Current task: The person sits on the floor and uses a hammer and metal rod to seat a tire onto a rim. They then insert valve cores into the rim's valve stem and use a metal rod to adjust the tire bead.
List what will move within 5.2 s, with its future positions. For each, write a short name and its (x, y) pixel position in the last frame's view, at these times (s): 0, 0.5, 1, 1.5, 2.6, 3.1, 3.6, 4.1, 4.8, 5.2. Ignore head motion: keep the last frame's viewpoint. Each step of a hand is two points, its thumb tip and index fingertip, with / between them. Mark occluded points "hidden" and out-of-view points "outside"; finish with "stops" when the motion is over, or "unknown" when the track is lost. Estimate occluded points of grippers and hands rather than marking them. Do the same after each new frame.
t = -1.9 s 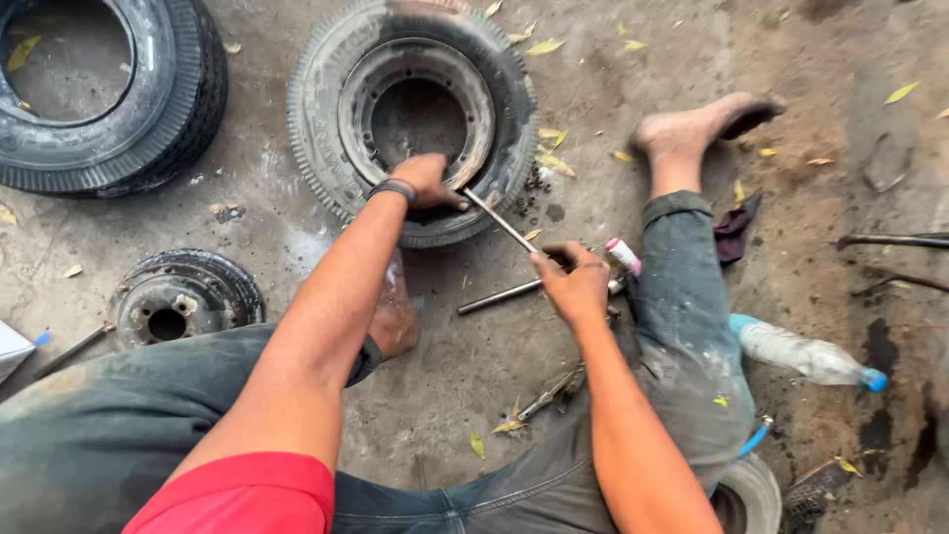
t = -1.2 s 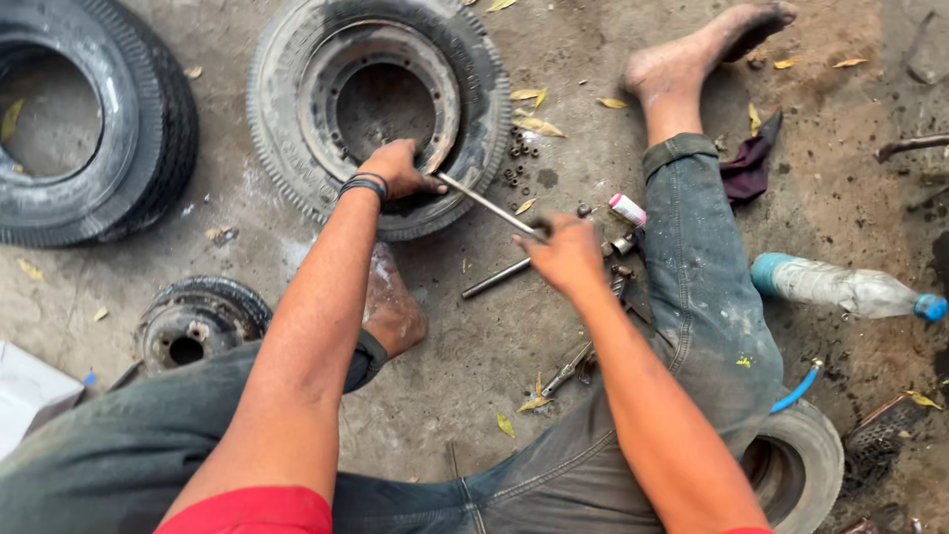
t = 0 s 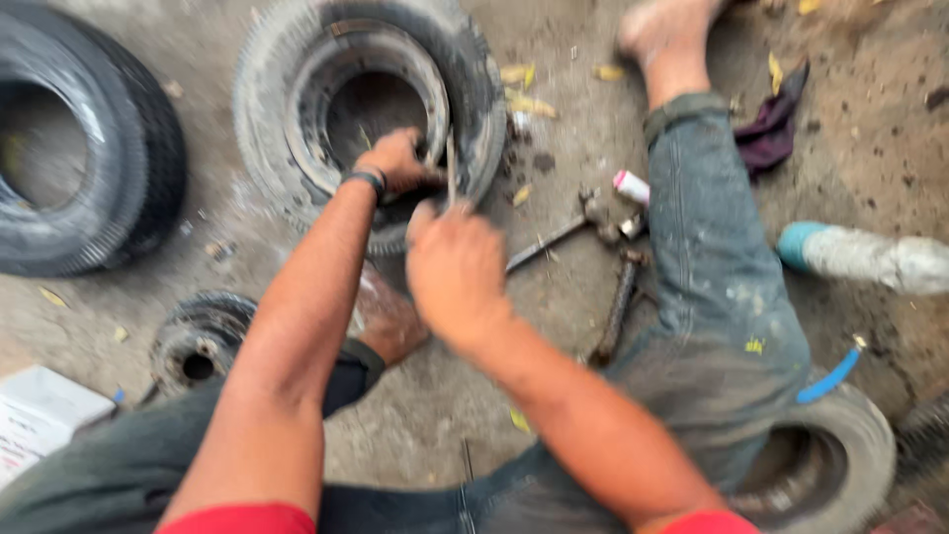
worn dusty grey tire: (369, 119) (369, 119) (369, 119) (369, 119) (344, 144) (375, 109) (382, 44) outside outside outside
black tire with white label: (56, 141) (56, 141) (56, 141) (56, 141) (56, 141) (56, 141) (56, 141) (56, 141) (49, 140) (283, 83)
open metal rim ring: (366, 113) (317, 111) (349, 122) (334, 210) (159, 281) stops
flat metal pry rod: (452, 181) (441, 128) (436, 180) (550, 81) (518, 369) stops
left hand: (448, 182)/(420, 139) (433, 152)/(380, 128) (430, 186)/(403, 158) (286, 242)/(280, 216) (374, 282)/(369, 248) (414, 141)/(419, 105) (271, 22)/outside (198, 79)/(192, 58) (180, 166)/(96, 115) (348, 65)/(330, 40)
right hand: (443, 223)/(449, 211) (478, 193)/(468, 155) (422, 221)/(431, 209) (568, 130)/(582, 101) (511, 288)/(509, 263) (441, 259)/(432, 214) (359, 116)/(351, 98) outside (676, 171)/(681, 148) (693, 163)/(695, 145)

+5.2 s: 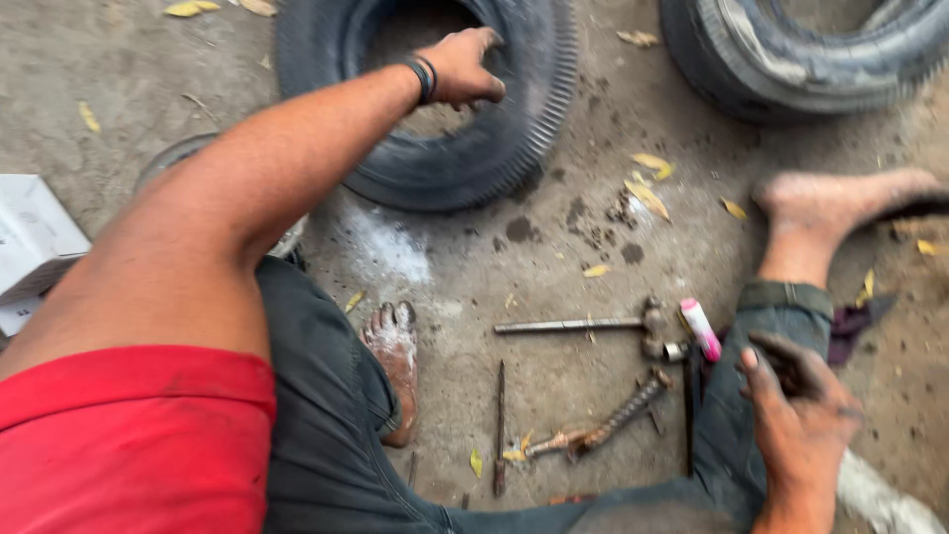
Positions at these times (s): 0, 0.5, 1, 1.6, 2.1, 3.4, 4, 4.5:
black tire with white label: (427, 71) (455, 120) (455, 202) stops
open metal rim ring: (200, 166) (200, 166) (200, 166) (223, 167) (364, 244) (592, 270) (479, 250) (478, 212)
left hand: (495, 90)/(488, 54) (434, 206)/(429, 193) (214, 107)/(204, 93) (165, 145)/(154, 130) (313, 182)/(327, 168) (474, 291)/(483, 256) (393, 228)/(402, 200) (388, 214)/(394, 196)
right hand: (753, 355)/(761, 339) (715, 337)/(723, 328) (704, 319)/(721, 316) (433, 258)/(461, 199) (403, 312)/(460, 236) (617, 324)/(638, 300) (540, 286)/(553, 279) (538, 248)/(547, 241)

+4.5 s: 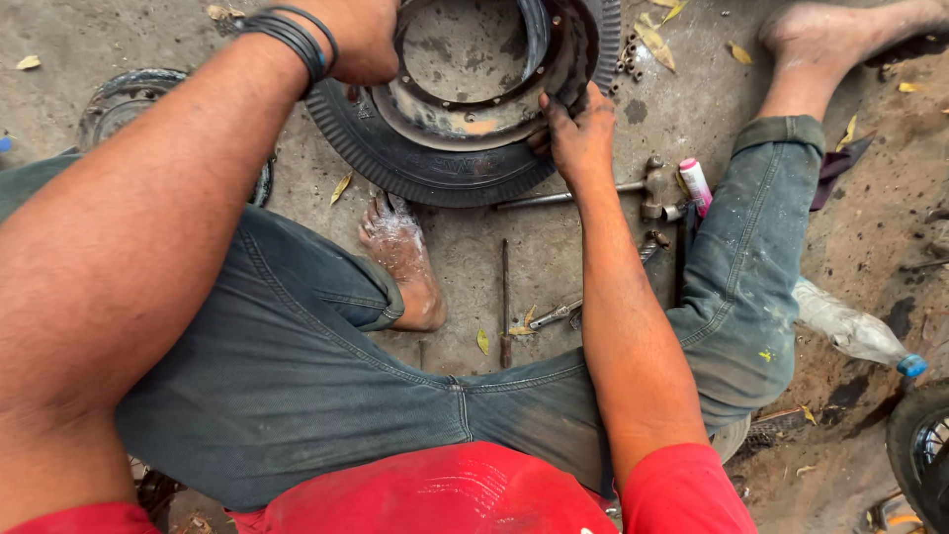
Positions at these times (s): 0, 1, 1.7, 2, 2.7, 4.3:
open metal rim ring: (482, 52) (452, 44) stops
steel-handled ball-peen hammer: (601, 190) (596, 195) (570, 195) (581, 200) (468, 7) (635, 182)
left hand: (378, 60)/(379, 40) (446, 56)/(431, 63) (468, 122)/(465, 119) unknown
right hand: (544, 99)/(552, 91) (592, 177)/(601, 192) (550, 201)/(548, 204) (561, 194)/(564, 211) (473, 35)/(479, 76) (604, 174)/(598, 189)

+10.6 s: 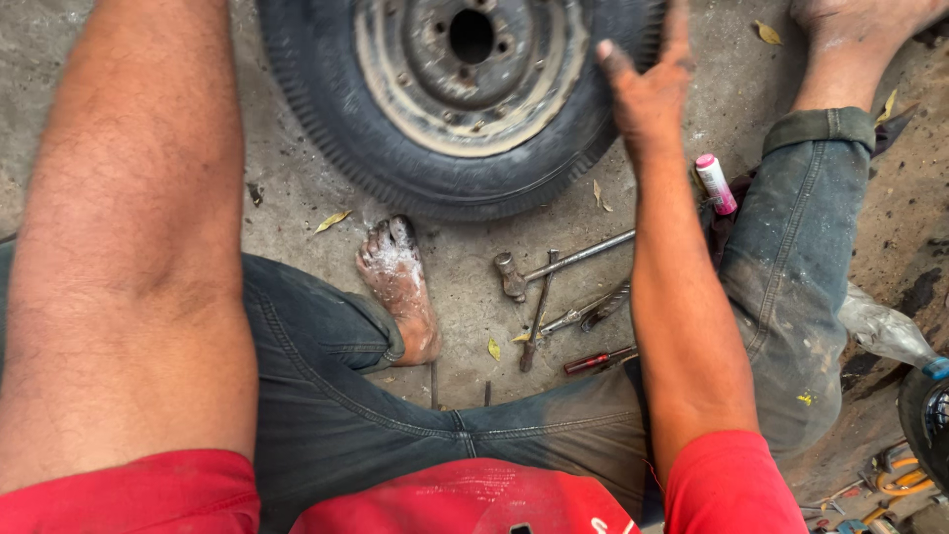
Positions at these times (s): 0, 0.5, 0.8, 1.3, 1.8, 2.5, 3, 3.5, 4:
black tire with white label: (463, 52) (411, 49) (363, 46) stops
dark rim half with hub plate: (472, 37) (416, 50) (368, 61) stops
bunch of small metal nuts: hidden hidden (662, 94) (662, 94) (662, 94) (690, 90) (683, 108) (660, 110) (692, 106)
right hand: (593, 51)/outside (575, 70)/(602, 23) (626, 76)/(642, 14) (622, 76)/(638, 47) (660, 79)/(668, 64) (659, 76)/(671, 52) (644, 92)/(662, 72) (639, 103)/(648, 84) (668, 68)/(683, 50)

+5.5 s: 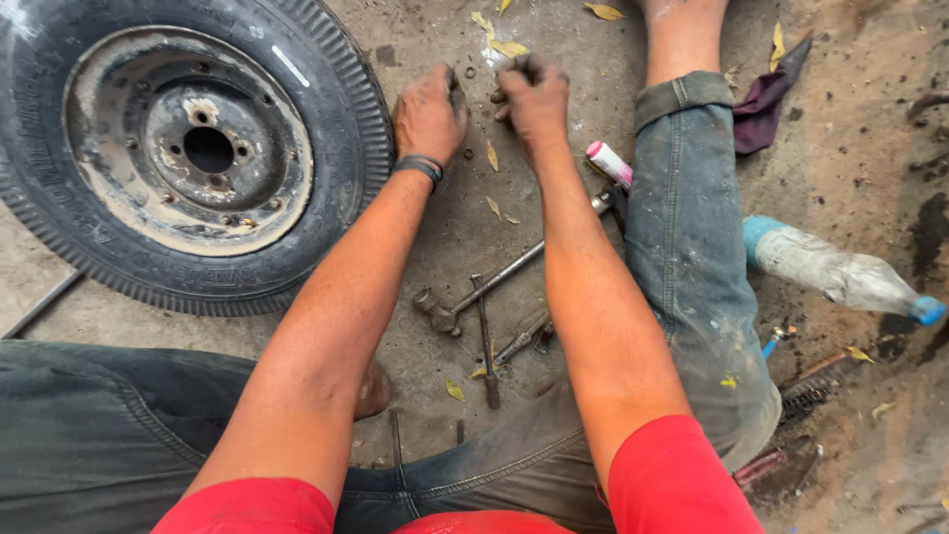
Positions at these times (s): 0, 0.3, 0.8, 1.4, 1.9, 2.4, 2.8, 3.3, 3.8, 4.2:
black tire with white label: (181, 136) (181, 136) (181, 136) (181, 136) (181, 136) (181, 136) (194, 133) (204, 135) (348, 183) (350, 216)
dark rim half with hub plate: (203, 147) (203, 147) (203, 147) (203, 147) (203, 147) (203, 147) (200, 141) (214, 147) (353, 189) (354, 222)
bunch of small metal nuts: (497, 98) (475, 89) (516, 112) (477, 155) (476, 157) (485, 134) (582, 100) (568, 203) (561, 214) (429, 184)
left hand: (469, 89)/(453, 70) (466, 118)/(448, 96) (466, 97)/(458, 86) (453, 80)/(436, 59) (455, 81)/(443, 70) (481, 149)/(476, 118) (234, 109)/(215, 87) (286, 128)/(270, 130) (417, 130)/(413, 130) (346, 173)/(348, 168)
right hand: (490, 58)/(493, 51) (458, 65)/(473, 50) (511, 41)/(516, 63) (461, 158)/(472, 145) (459, 159)/(474, 145) (482, 99)/(477, 90) (575, 80)/(569, 69) (557, 191)/(557, 183) (543, 197)/(545, 189) (404, 190)/(409, 168)

